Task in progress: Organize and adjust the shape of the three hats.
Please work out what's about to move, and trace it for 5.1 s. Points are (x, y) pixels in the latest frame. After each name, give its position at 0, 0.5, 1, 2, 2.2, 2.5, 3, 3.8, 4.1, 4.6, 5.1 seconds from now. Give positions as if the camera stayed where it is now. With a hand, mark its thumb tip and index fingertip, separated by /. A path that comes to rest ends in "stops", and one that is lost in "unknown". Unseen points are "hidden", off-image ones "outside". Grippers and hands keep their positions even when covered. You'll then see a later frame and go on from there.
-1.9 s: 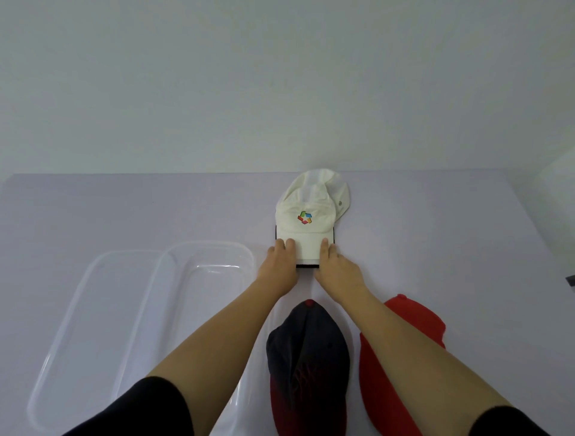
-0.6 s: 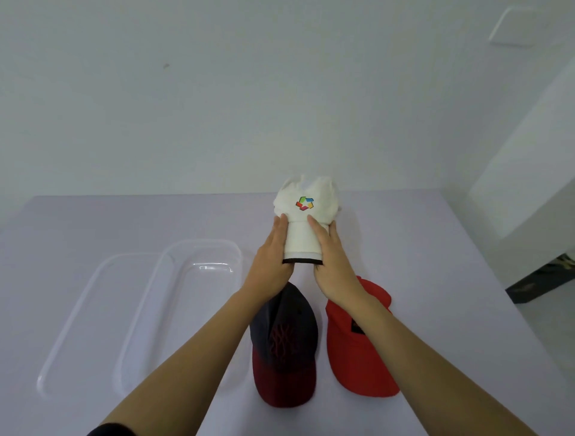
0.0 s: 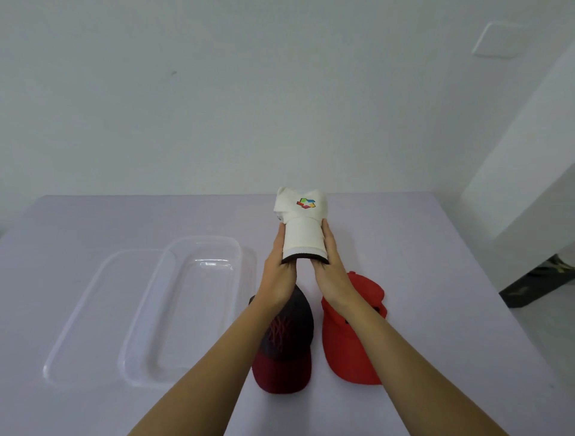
white cap with colorful star logo: (304, 219) (308, 225) (311, 231) (287, 272) (302, 277) (310, 283) (310, 282) (298, 264) (299, 262) (304, 244) (310, 252)
left hand: (293, 247)/(283, 219) (284, 266)/(278, 221) (282, 278)/(290, 226) (290, 212)/(287, 234) (297, 208)/(300, 228) (306, 237)/(298, 245) (303, 221)/(302, 240) (300, 218)/(303, 221) (286, 219)/(264, 212) (286, 252)/(298, 246) (294, 260)/(299, 261)
right hand: (306, 251)/(323, 217) (324, 262)/(337, 216) (333, 270)/(324, 224) (310, 253)/(318, 226) (306, 248)/(305, 249) (312, 246)/(318, 249) (322, 230)/(314, 248) (317, 265)/(302, 255) (317, 260)/(307, 248) (317, 262)/(306, 240) (321, 274)/(308, 254)

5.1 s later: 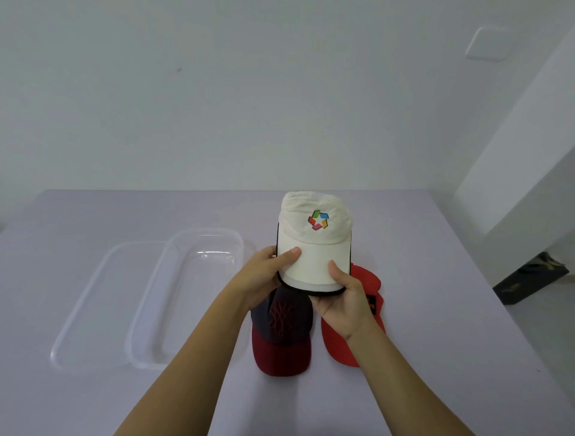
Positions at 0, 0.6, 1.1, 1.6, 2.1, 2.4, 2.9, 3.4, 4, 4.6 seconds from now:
white cap with colorful star logo: (314, 242) (304, 258) (301, 263) (303, 266) (296, 270) (295, 274) (294, 278) (308, 260) (310, 245) (298, 236)
left hand: (298, 249)/(303, 251) (285, 227)/(280, 212) (284, 220)/(283, 232) (299, 230)/(287, 237) (299, 227)/(294, 236) (306, 235)/(289, 241) (308, 229)/(294, 233) (297, 219)/(293, 230) (289, 234)/(295, 246) (280, 236)/(289, 236)
right hand: (325, 261)/(312, 245) (319, 281)/(306, 266) (319, 280)/(304, 268) (314, 279)/(306, 268) (305, 283)/(300, 269) (298, 288)/(294, 272) (294, 290)/(291, 274) (324, 275)/(312, 265) (326, 261)/(315, 250) (310, 248)/(316, 245)

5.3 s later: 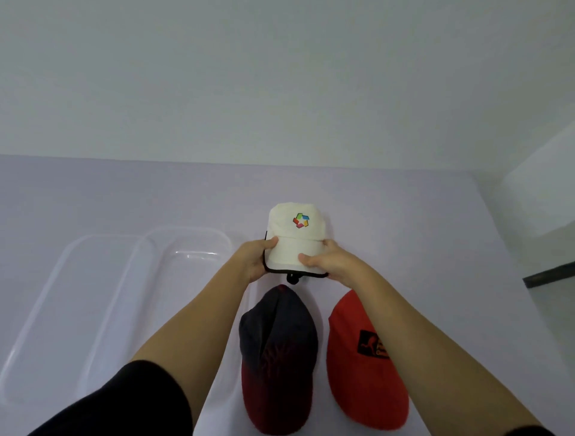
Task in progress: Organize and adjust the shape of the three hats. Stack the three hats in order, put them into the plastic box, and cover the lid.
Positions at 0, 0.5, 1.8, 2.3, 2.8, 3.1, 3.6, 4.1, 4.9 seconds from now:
navy cap with maroon brim: (279, 359) (279, 359) (279, 359) (279, 359) (279, 359) (279, 359) (281, 360) (280, 355) (137, 340)
red cap with black patch: (363, 358) (363, 358) (370, 355) (378, 364) (373, 364) stops
left hand: (280, 244)/(281, 245) (272, 241)/(274, 249) (357, 304)/(347, 313) (364, 307)/(355, 314) (346, 290)/(332, 293) (275, 298)/(257, 278) (276, 341)/(277, 333) (263, 325)/(277, 313) (134, 322)/(145, 305)
right hand: (292, 258)/(313, 242) (293, 266)/(324, 232) (401, 311)/(399, 328) (394, 305)/(386, 312) (404, 291)/(408, 287) (307, 326)/(320, 290) (283, 360)/(280, 330) (284, 336)/(270, 300) (200, 353)/(231, 329)

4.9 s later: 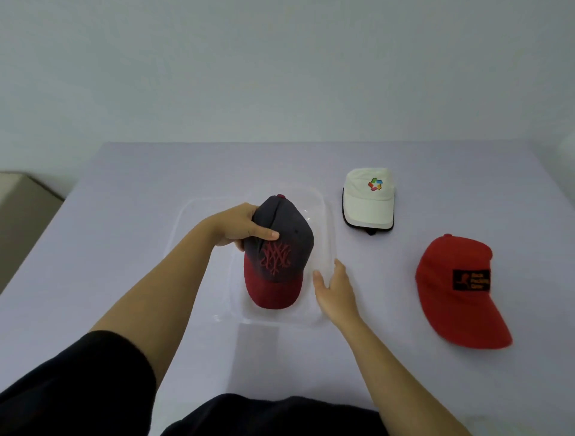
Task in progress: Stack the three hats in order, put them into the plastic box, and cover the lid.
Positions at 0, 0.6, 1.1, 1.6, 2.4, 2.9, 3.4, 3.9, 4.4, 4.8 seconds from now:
navy cap with maroon brim: (278, 253) (284, 273) (286, 267) (286, 267) (286, 267) (286, 267) (270, 280) (279, 277) (281, 277) (293, 283)
red cap with black patch: (460, 290) (460, 290) (460, 290) (465, 296) (386, 188) (262, 163) (276, 217) (276, 222) (280, 221) (306, 223)
left hand: (278, 237)/(280, 229) (286, 252)/(273, 232) (402, 222)/(381, 193) (468, 270)/(440, 250) (378, 177)/(377, 168) (257, 155)/(257, 143) (273, 212)/(273, 204) (278, 225)/(279, 216) (285, 237)/(273, 215) (328, 174)/(316, 158)
right hand: (318, 272)/(335, 260) (320, 283)/(331, 264) (451, 243)/(463, 217) (466, 279)/(463, 250) (403, 198)/(446, 171) (275, 277)/(301, 224) (266, 293)/(287, 234) (273, 283)/(307, 223) (273, 280)/(304, 221) (345, 209)/(377, 186)

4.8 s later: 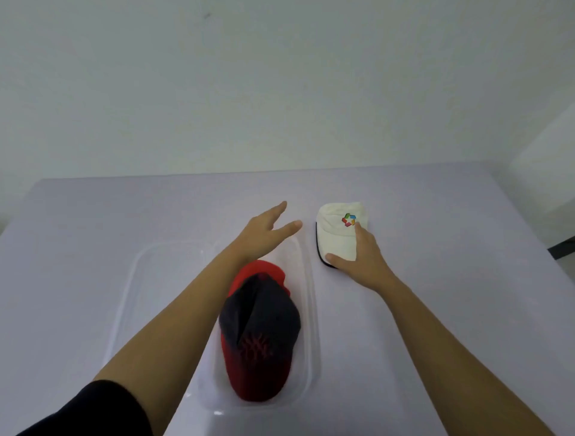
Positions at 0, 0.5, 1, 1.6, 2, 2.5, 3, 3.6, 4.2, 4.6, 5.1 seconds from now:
white cap with colorful star logo: (341, 232) (347, 236) (354, 232) (330, 197) (239, 197) (223, 210) (260, 236) (259, 245) (261, 251) (255, 246) (255, 246)
red cap with black patch: (260, 271) (260, 271) (260, 271) (260, 271) (260, 271) (239, 276) (243, 278) (254, 278) (254, 278) (255, 276) (252, 267)
left hand: (300, 222)/(286, 200) (345, 226)/(327, 208) (345, 217)/(330, 208) (328, 194)/(312, 174) (227, 196)/(215, 160) (212, 208)/(194, 166) (251, 249)/(250, 209) (253, 255)/(249, 220) (243, 247)/(234, 248) (244, 270)/(240, 267) (246, 303)/(241, 298)
right hand: (321, 256)/(351, 224) (348, 257)/(378, 252) (362, 250)/(366, 247) (354, 219)/(350, 203) (276, 251)/(285, 231) (243, 323)/(264, 269) (245, 331)/(255, 256) (279, 248)/(286, 242) (271, 252)/(289, 245) (275, 281)/(287, 282) (274, 303)/(282, 298)

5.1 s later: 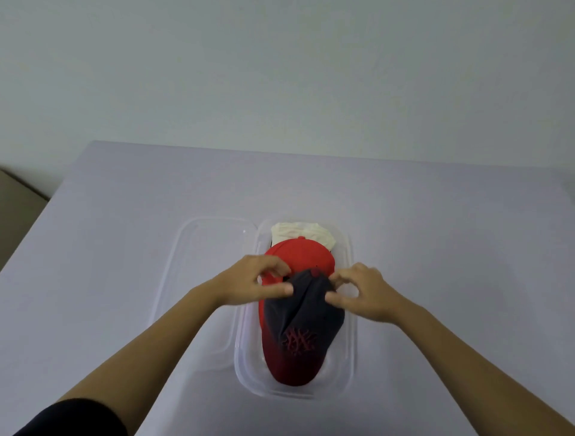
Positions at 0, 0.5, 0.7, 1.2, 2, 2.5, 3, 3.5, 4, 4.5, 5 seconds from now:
white cap with colorful star logo: (302, 233) (302, 233) (302, 233) (302, 233) (302, 233) (302, 233) (302, 233) (302, 233) (302, 233) (319, 196) (326, 151)
navy cap with maroon brim: (299, 327) (299, 326) (298, 324) (295, 325) (295, 325) (295, 325) (295, 325) (295, 325) (295, 325) (318, 274) (328, 210)
red cap with black patch: (300, 255) (300, 255) (300, 255) (300, 255) (300, 255) (300, 255) (300, 255) (300, 255) (300, 255) (315, 214) (322, 165)
clear plastic lid: (199, 288) (199, 288) (199, 288) (199, 288) (204, 231) (291, 303) (301, 302) (301, 304) (300, 302) (318, 258) (327, 200)
clear plastic box: (296, 308) (296, 308) (296, 308) (296, 308) (296, 308) (296, 308) (296, 308) (296, 308) (296, 308) (318, 264) (327, 206)
left hand: (294, 292)/(288, 285) (295, 296)/(290, 285) (292, 290)/(291, 260) (194, 297)/(146, 302) (167, 262)/(141, 232) (255, 312)/(229, 286) (258, 302)/(241, 277) (257, 304)/(241, 279) (258, 310)/(228, 286) (288, 293)/(265, 273) (301, 224)/(289, 215)
right hand: (322, 296)/(326, 291) (313, 291)/(324, 291) (315, 284)/(315, 261) (298, 320)/(312, 270) (295, 312)/(309, 277) (309, 304)/(345, 269) (340, 289)/(356, 266) (338, 292)/(356, 269) (345, 301)/(372, 281) (348, 306)/(357, 290) (354, 228)/(355, 224)

